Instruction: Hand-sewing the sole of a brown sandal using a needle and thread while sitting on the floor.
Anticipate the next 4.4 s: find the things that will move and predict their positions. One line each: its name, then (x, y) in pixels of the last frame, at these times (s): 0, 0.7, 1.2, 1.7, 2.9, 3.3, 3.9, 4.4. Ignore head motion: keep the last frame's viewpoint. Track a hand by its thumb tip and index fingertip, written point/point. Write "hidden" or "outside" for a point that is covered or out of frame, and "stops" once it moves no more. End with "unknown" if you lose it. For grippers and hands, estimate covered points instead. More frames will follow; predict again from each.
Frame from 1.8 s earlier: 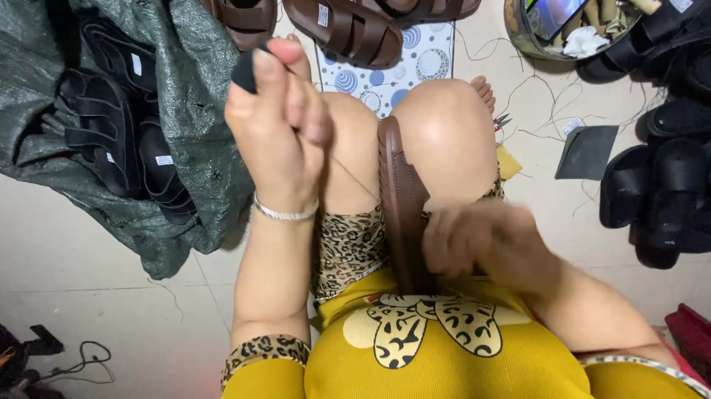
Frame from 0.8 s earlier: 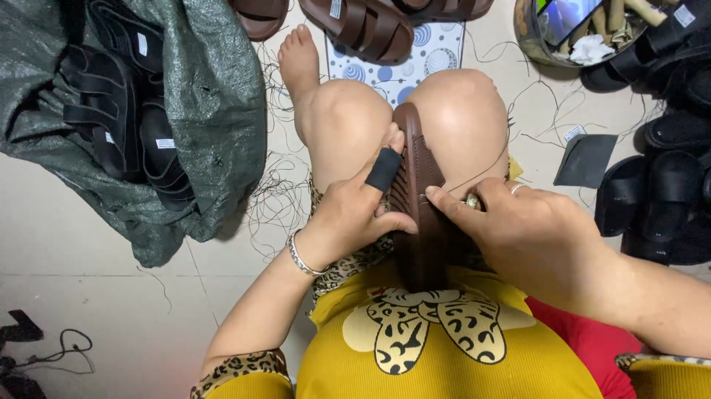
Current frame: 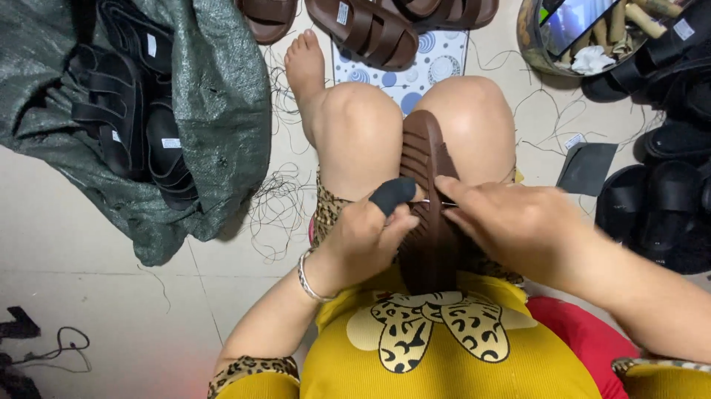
sewing awl: (447, 204) (486, 180) (475, 217) (663, 136) (459, 200) (463, 195) (437, 197) (497, 224)
brown thread: (418, 201) (451, 198) (443, 215) (482, 179) (487, 148) (487, 148) (391, 193) (445, 200)
left hand: (398, 209)/(406, 199) (428, 237)/(423, 252) (425, 281)/(407, 291) (387, 254)/(365, 263) (410, 226)/(399, 135) (415, 221)/(399, 134) (388, 205)/(384, 207) (365, 179)/(362, 157)
right hand: (465, 218)/(450, 185) (471, 189)/(464, 210) (444, 225)/(424, 230) (612, 122)/(622, 94) (465, 220)/(439, 195) (466, 203)/(439, 192) (436, 205)/(435, 171) (463, 241)/(463, 245)

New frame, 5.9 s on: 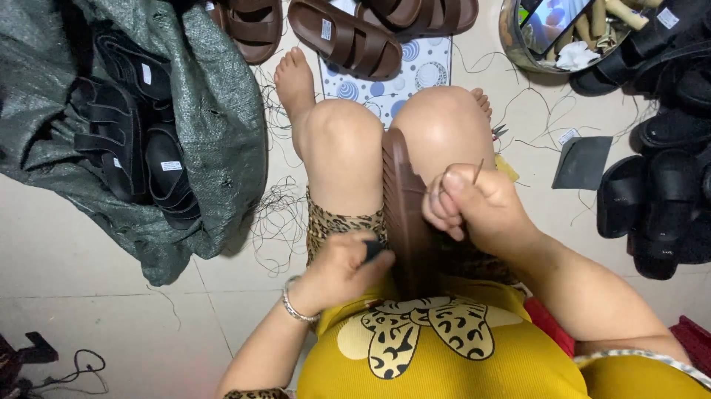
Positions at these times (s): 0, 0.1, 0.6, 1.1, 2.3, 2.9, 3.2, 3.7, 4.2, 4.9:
sewing awl: (474, 182) (470, 193) (448, 204) (448, 193) hidden (456, 215) (651, 130) (461, 216) (503, 164) (448, 196)
brown thread: (413, 192) (414, 202) (474, 146) (474, 146) (350, 202) (357, 201) (461, 173) (422, 202) (428, 205) hidden
left hand: (388, 254)/(366, 280) (389, 270)/(372, 294) (392, 230)/(365, 154) (408, 227)/(385, 143) (307, 199)/(294, 169) (321, 207)/(318, 181) (238, 186)/(243, 190) (410, 253)/(383, 246) (388, 256)/(370, 276) (407, 225)/(392, 134)
right hand: (449, 188)/(449, 231) (448, 183)/(453, 225) (459, 219)/(430, 194) (451, 204)/(428, 193) (499, 302)/(499, 292) (479, 226)/(449, 198) (586, 140)/(576, 118) (452, 233)/(439, 193) (472, 160)/(480, 210) (464, 207)/(435, 187)

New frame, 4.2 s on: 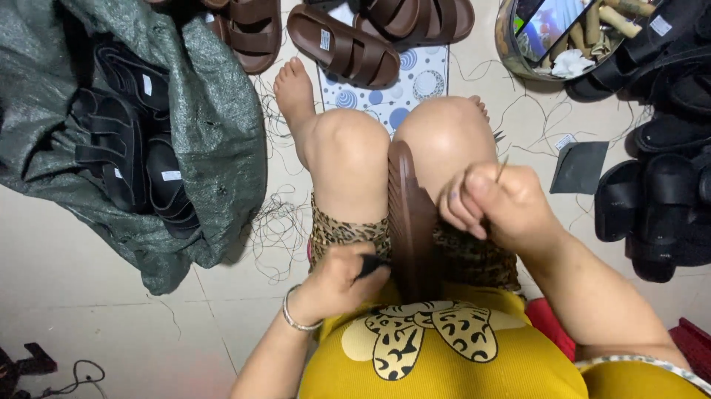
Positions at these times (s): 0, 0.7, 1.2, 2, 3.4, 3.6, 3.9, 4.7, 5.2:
sewing awl: (498, 177) (445, 205) (479, 204) (547, 202) (448, 222) (472, 211) (504, 165) (546, 182) (568, 191)
brown thread: (425, 215) hidden hidden (449, 200) (424, 206) (420, 205) (360, 152) (332, 172) (332, 172)
left hand: (386, 264)/(368, 285) (405, 234)/(389, 145) (406, 225)/(382, 149) (340, 195)/(328, 169) (357, 158)/(400, 172) (365, 96)/(380, 81) (274, 48)/(305, 55) (425, 292)/(391, 236) (392, 250)/(379, 224)
right hand: (468, 173)/(476, 222) (461, 216)/(432, 197) (417, 207)/(403, 168) (523, 213)/(494, 180) (454, 232)/(445, 192) (452, 241)/(447, 240) (474, 160)/(481, 199) (418, 247)/(422, 221) (536, 196)/(563, 144)

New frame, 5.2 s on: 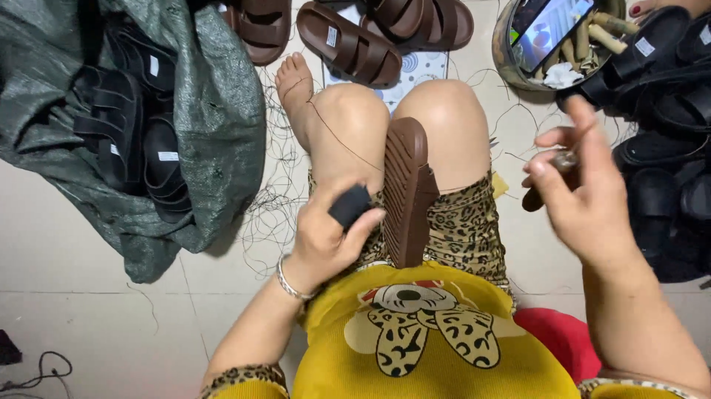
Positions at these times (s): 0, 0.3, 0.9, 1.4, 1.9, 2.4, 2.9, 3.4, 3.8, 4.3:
brown sandal: (408, 193) (409, 190) (411, 183) (400, 185) (412, 177) stops
sewing awl: (555, 168) (459, 195) (467, 183) (451, 179) (434, 174) (507, 178) (475, 220) (480, 206) (485, 193) (490, 175)
brown thread: (342, 144) (342, 144) (342, 144) (342, 144) (398, 169) (451, 175) (364, 161) (450, 180) (432, 217) (449, 173)
left hand: (386, 214)/(375, 189) (414, 206)/(407, 119) (415, 200)/(409, 116) (417, 198)/(400, 114) (397, 180)/(403, 176) (393, 218)/(387, 225) (445, 235)/(420, 232) (347, 190)/(348, 177) (401, 221)/(380, 193) (424, 194)/(414, 217)
right hand: (526, 173)/(552, 123) (463, 210)/(446, 186) (476, 197)/(433, 175) (433, 181)/(434, 162) (436, 187)/(435, 145) (485, 190)/(472, 181) (468, 232)/(458, 203) (563, 203)/(543, 208) (445, 193)/(445, 190) (471, 183)/(447, 179)

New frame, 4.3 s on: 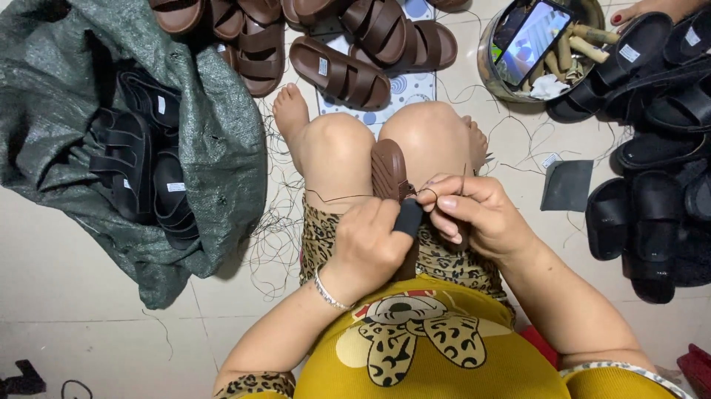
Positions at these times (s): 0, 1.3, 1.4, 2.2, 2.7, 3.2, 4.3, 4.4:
sewing awl: (462, 194) (479, 208) (452, 227) (478, 175) (457, 198) (394, 188) (494, 213) (513, 236)
brown thread: (424, 194) (432, 206) (408, 204) (344, 181) hidden hidden (342, 189) (418, 200)
left hand: (402, 215)/(395, 237) (384, 215)/(405, 207) (381, 186)/(404, 174) (270, 122)/(267, 125) (399, 216)/(390, 143) (403, 213)/(390, 142) (318, 176)/(314, 156) (322, 180)/(317, 163)
right hand: (445, 203)/(422, 200) (460, 206)/(455, 171) (435, 231)/(430, 197) (485, 187)/(473, 149) (467, 225)/(423, 196) (419, 201)/(428, 182) (465, 230)/(470, 237) (474, 242)/(479, 250)

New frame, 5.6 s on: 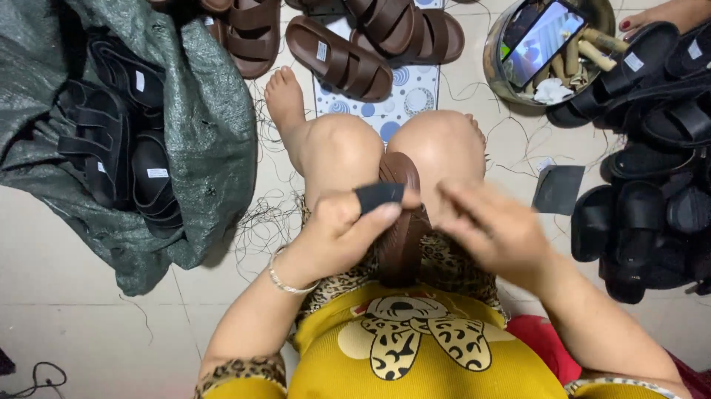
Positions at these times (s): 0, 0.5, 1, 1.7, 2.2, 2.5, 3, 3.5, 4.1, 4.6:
brown sandal: (400, 222) (400, 222) (400, 222) (401, 229) (407, 226) (410, 229) (414, 231) (409, 226) (396, 218) (397, 215)
sewing awl: (472, 222) (495, 209) (515, 197) (431, 225) (434, 220) (436, 225) (429, 217) (434, 216) (448, 198) (440, 196)
brown thread: (416, 213) (359, 157) (336, 165) (391, 202) (350, 138) (353, 136) (329, 139) (327, 178) (312, 190) (312, 190)
left hand: (394, 213)/(411, 199) (297, 33)/(321, 44) (231, 135)/(232, 125) (391, 211)/(368, 165) (390, 195)/(374, 154) (392, 191)/(378, 155) (377, 179)/(372, 157) (227, 153)/(230, 141) (409, 229)/(400, 153) (414, 228)/(402, 147)
right hand: (452, 218)/(453, 194) (445, 197)/(437, 222) (501, 195)/(510, 151) (448, 222)/(435, 202) (441, 228)/(431, 210) (444, 232)/(432, 211) (442, 226)/(432, 205) (449, 221)/(436, 206) (475, 212)/(439, 196) (477, 209)/(435, 191)

